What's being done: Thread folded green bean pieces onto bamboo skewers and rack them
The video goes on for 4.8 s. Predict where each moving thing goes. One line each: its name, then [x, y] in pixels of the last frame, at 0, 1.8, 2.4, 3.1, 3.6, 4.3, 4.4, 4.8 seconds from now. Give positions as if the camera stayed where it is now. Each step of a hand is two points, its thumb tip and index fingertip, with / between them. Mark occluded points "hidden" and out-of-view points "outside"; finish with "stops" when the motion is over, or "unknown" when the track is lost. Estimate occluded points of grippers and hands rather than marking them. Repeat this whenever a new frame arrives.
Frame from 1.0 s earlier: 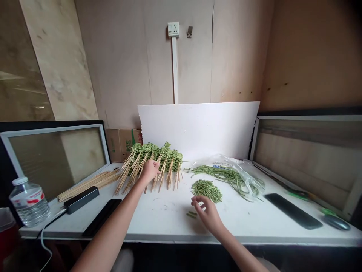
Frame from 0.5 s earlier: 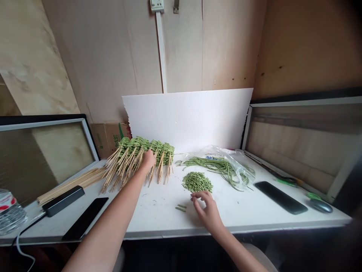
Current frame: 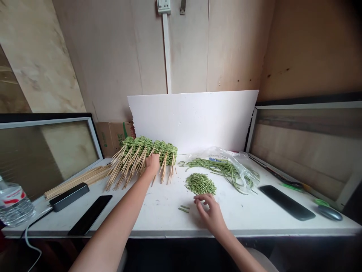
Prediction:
thin bamboo skewer: hidden hidden hidden [103, 143] [151, 184] [160, 191] stops
short green bean piece: [185, 207] [185, 207] [185, 207] [184, 205] [185, 181] [185, 184] stops

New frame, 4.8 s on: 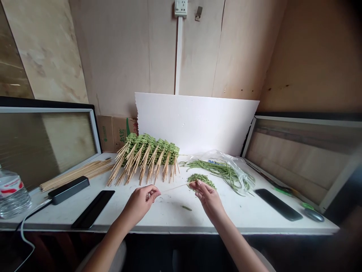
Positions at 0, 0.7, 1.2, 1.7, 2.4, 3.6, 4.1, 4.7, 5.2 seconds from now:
thin bamboo skewer: [169, 189] [170, 190] [171, 195] [170, 191] [172, 193] [173, 196] [165, 193] [157, 198] [159, 201]
short green bean piece: [191, 184] [192, 185] [186, 189] [179, 186] [181, 189] [185, 191] [172, 190] [164, 197] [166, 201]
short green bean piece: [187, 208] [187, 208] [187, 208] [185, 207] [196, 185] [186, 190] [174, 190] [165, 198] [167, 201]
left hand: [160, 192]/[158, 197] [160, 193]/[159, 198] [166, 196]/[166, 202] [163, 194]/[163, 198] [164, 196]/[164, 200] [169, 199]/[168, 203] [158, 195]/[157, 200] [149, 198]/[148, 202] [151, 199]/[150, 204]
right hand: [199, 181]/[194, 181] [198, 183]/[193, 183] [188, 189]/[183, 192] [185, 204]/[185, 205] [203, 181]/[199, 181] [188, 190]/[185, 192] [203, 182]/[199, 181] [227, 177]/[223, 177] [222, 174]/[221, 171]

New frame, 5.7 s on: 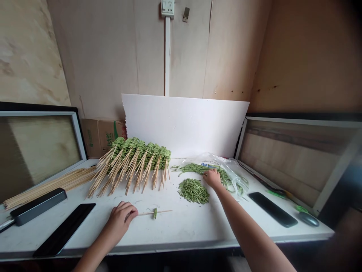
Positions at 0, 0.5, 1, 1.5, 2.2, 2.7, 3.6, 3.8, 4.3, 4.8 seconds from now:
thin bamboo skewer: [147, 214] [144, 214] [142, 214] [74, 240] stops
short green bean piece: [154, 213] [153, 213] [152, 214] [145, 214] [145, 214] [145, 214] [145, 214] hidden hidden hidden
short green bean piece: [156, 213] [155, 213] [153, 214] [147, 214] [147, 214] [147, 214] [147, 214] hidden hidden hidden
long green bean: hidden [205, 160] [211, 144] [183, 140] [152, 193] [126, 208] [137, 202] [120, 211] [122, 211] [124, 211]
right hand: [205, 175]/[204, 176] [209, 161]/[210, 161] [222, 141]/[219, 140] [194, 137]/[189, 137] [177, 202]/[173, 202] [162, 209]/[160, 209] [168, 205]/[169, 203] [165, 210]/[163, 206] [163, 213]/[163, 213] [162, 219]/[163, 220]

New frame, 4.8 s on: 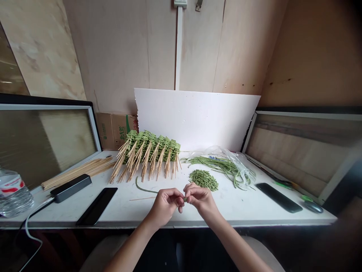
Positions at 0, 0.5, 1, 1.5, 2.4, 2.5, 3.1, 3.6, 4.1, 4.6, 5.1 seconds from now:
left hand: [186, 197]/[184, 202] [184, 193]/[184, 205] [184, 192]/[183, 204] [181, 189]/[185, 193] [186, 195]/[187, 200] [186, 195]/[186, 199] [187, 201]/[185, 212] [181, 197]/[180, 205] [183, 196]/[181, 208] [179, 190]/[183, 189] [181, 193]/[182, 192]
right hand: [186, 197]/[185, 199] [186, 194]/[186, 198] [187, 192]/[191, 198] [190, 191]/[189, 191] [188, 194]/[187, 193] [188, 196]/[188, 194] [187, 201]/[187, 204] [183, 200]/[181, 200] [184, 195]/[184, 200] [195, 190]/[193, 189] [199, 185]/[193, 186]

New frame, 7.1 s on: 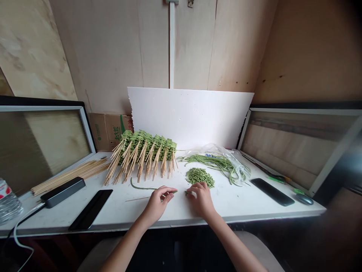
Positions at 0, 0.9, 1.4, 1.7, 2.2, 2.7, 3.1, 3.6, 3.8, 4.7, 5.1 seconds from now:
long green bean: [149, 188] [155, 190] [156, 190] [151, 192] [147, 197] [149, 199] [147, 198] [149, 199] [150, 198] [148, 201] [143, 205]
right hand: [190, 192]/[186, 191] [183, 189]/[182, 189] [184, 188]/[183, 186] [183, 188]/[182, 180] [180, 195]/[179, 198] [179, 199]/[179, 202] [188, 190]/[184, 192] [186, 188]/[183, 188] [182, 193]/[180, 195] [179, 203]/[180, 205] [178, 200]/[179, 200]

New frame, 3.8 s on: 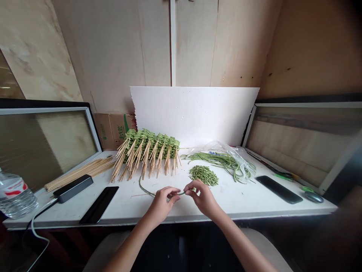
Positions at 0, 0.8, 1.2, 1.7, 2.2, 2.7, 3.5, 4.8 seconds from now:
long green bean: [154, 195] [153, 197] [148, 202] [152, 201] [149, 202] [149, 202] [152, 201] [152, 199]
left hand: [180, 195]/[182, 190] [178, 200]/[183, 207] [178, 194]/[181, 201] [181, 199]/[182, 209] [177, 189]/[183, 190] [179, 191]/[179, 191] [183, 196]/[181, 190] [179, 197]/[181, 203]
right hand: [186, 190]/[184, 192] [183, 200]/[184, 201] [182, 197]/[183, 196] [182, 199]/[184, 201] [192, 183]/[191, 184] [192, 185]/[190, 186] [185, 192]/[184, 193] [185, 195]/[183, 200]

